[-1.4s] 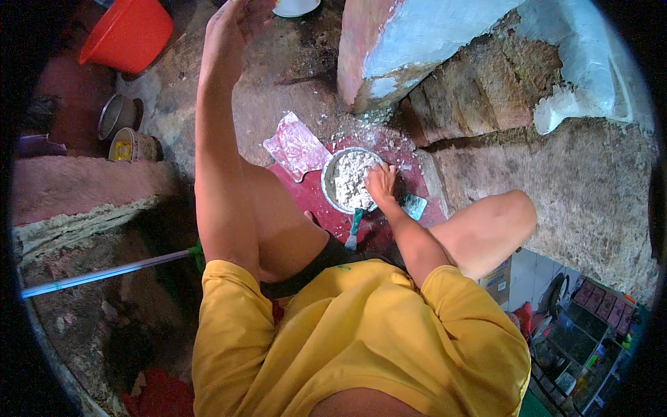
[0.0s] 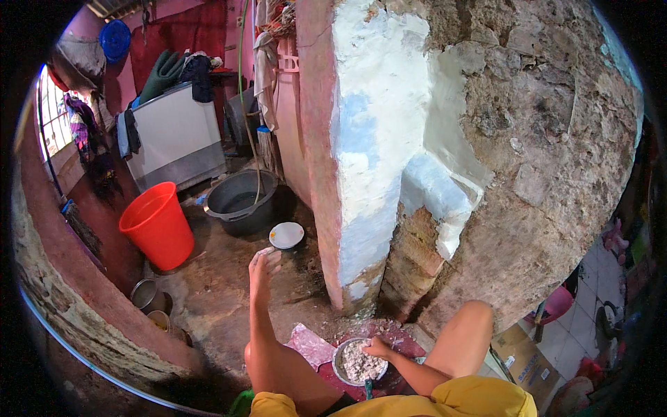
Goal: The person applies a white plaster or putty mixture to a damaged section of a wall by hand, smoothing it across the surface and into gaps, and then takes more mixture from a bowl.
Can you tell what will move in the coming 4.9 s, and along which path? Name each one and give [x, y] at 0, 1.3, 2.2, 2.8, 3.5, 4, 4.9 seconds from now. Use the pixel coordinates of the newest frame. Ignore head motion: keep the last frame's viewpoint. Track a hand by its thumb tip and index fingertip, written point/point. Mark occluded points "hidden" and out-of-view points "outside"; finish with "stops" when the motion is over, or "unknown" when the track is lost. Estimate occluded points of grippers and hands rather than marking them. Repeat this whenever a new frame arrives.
small lump of white putty: [364, 349] [350, 39] [361, 32] [360, 52] [357, 39] [350, 40] [349, 50]
left hand: [262, 254]/[271, 251] [256, 253]/[265, 249] [261, 257]/[269, 254] [267, 256]/[275, 253] [270, 257]/[276, 254] [271, 259]/[277, 256] [279, 265]/[284, 261]
right hand: [359, 347]/[362, 349] [354, 53]/[354, 46] [387, 41]/[375, 32] [363, 59]/[360, 41] [369, 60]/[364, 40] [367, 56]/[359, 43] [354, 77]/[346, 58]

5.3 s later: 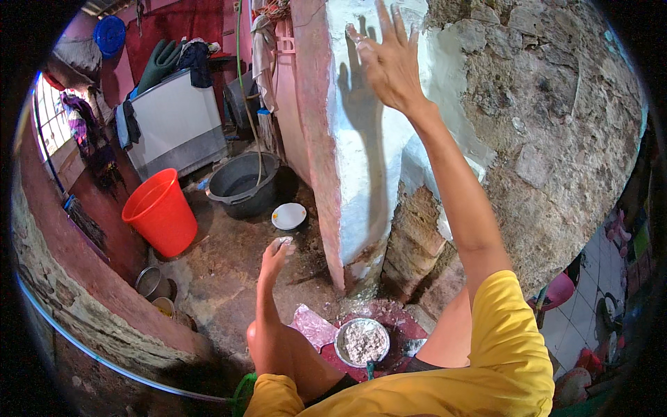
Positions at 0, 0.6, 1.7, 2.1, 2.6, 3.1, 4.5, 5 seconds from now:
small lump of white putty: [350, 29] [350, 14] [352, 12] [360, 13] [359, 13] [357, 13] hidden hidden
left hand: [286, 245]/[288, 241] [289, 247]/[290, 242] [294, 253]/[290, 250] [298, 254]/[295, 250] [298, 254]/[295, 251] [299, 256]/[295, 252] [285, 256]/[279, 251] [277, 264]/[271, 258]
right hand: [359, 50]/[354, 28] [362, 31]/[355, 19] [367, 29]/[355, 11] [372, 31]/[361, 12] [371, 34]/[364, 14] [370, 36]/[363, 13] [365, 342]/[369, 332] [363, 348]/[359, 348]

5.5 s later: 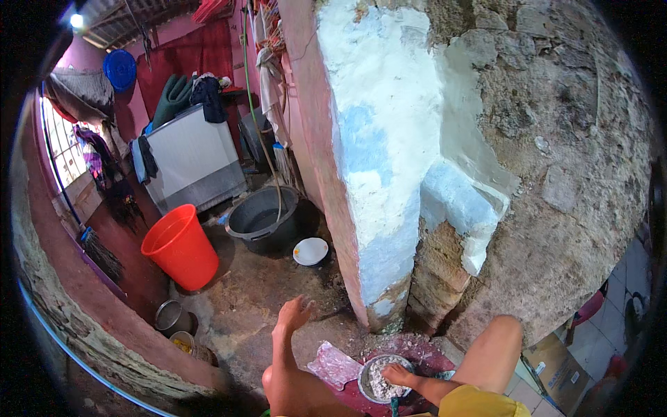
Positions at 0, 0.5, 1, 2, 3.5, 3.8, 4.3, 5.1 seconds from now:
small lump of white putty: hidden hidden hidden [390, 370] [353, 43] [353, 44] [361, 45] [355, 45]
left hand: [313, 305]/[304, 300] [312, 312]/[306, 307] [314, 311]/[306, 305] [315, 310]/[308, 305] [312, 309]/[304, 307] [317, 311]/[310, 309] stops
right hand: [384, 379]/[384, 376] [388, 380]/[384, 377] [382, 378]/[386, 374] [384, 375]/[392, 370] [353, 61]/[356, 48] [344, 67]/[357, 45] [361, 75]/[362, 47] [358, 57]/[362, 51]

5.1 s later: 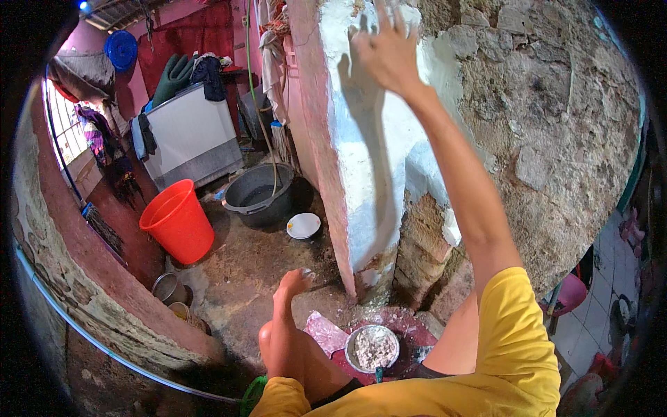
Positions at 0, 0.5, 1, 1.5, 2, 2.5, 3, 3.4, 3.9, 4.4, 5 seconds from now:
right hand: [354, 43]/[359, 38] [356, 39]/[348, 29] [356, 44]/[350, 23] [360, 50]/[357, 24] [354, 52]/[359, 27] [359, 52]/[360, 25] [343, 50]/[365, 25] [346, 44]/[373, 19] [332, 50]/[363, 24] [320, 60]/[342, 30] [330, 44]/[356, 20]

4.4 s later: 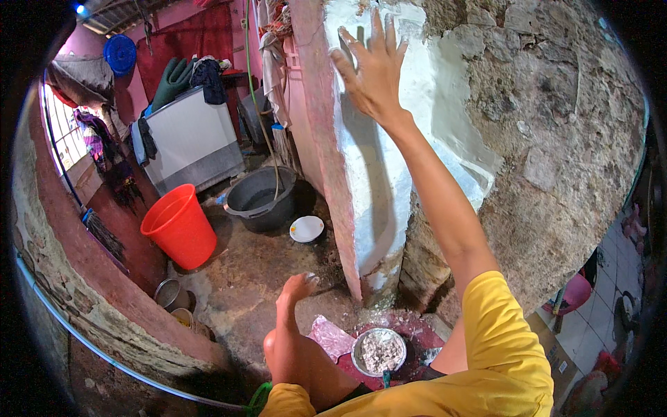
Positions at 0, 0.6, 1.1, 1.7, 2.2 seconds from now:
right hand: [327, 61]/[348, 30] [336, 44]/[362, 20] [329, 65]/[344, 31] [342, 73]/[360, 33] [351, 71]/[375, 36]

